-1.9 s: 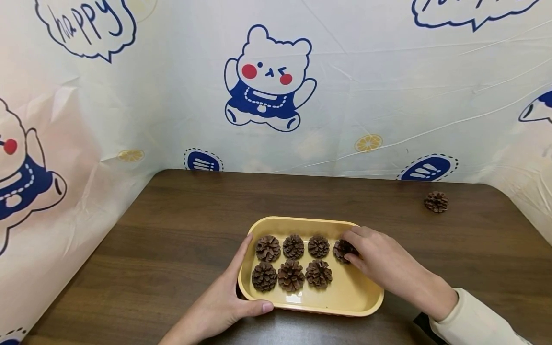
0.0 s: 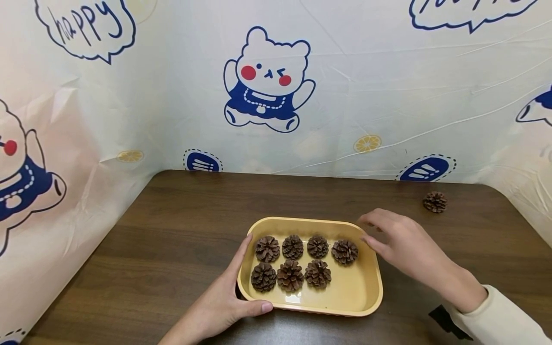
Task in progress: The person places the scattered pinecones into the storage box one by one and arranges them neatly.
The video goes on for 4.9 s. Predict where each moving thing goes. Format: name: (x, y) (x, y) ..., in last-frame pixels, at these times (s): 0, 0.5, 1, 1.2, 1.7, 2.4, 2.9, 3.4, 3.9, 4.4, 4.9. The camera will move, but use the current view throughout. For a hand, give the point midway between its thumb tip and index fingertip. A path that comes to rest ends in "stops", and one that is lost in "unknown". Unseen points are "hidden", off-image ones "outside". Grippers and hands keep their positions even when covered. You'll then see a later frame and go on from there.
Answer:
brown pinecone: (435, 202) (435, 202) (435, 202) (435, 201) (435, 202) (433, 200) (431, 198) (427, 199) (417, 203) (406, 217) (395, 237)
right hand: (353, 231) (385, 209) (414, 199) (419, 197) (427, 196) (429, 195) (423, 195) (417, 197) (408, 202) (400, 218) (387, 238)

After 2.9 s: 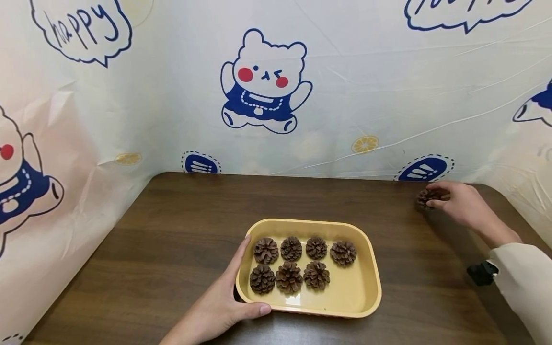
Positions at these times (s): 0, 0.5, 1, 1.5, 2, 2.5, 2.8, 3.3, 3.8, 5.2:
brown pinecone: (429, 198) (424, 199) (414, 203) (403, 218) (391, 239) (363, 264) (353, 270) (348, 277) (345, 280) (344, 281)
right hand: (421, 195) (415, 197) (406, 202) (398, 218) (385, 239) (356, 265) (345, 270) (340, 278) (335, 282) (336, 281)

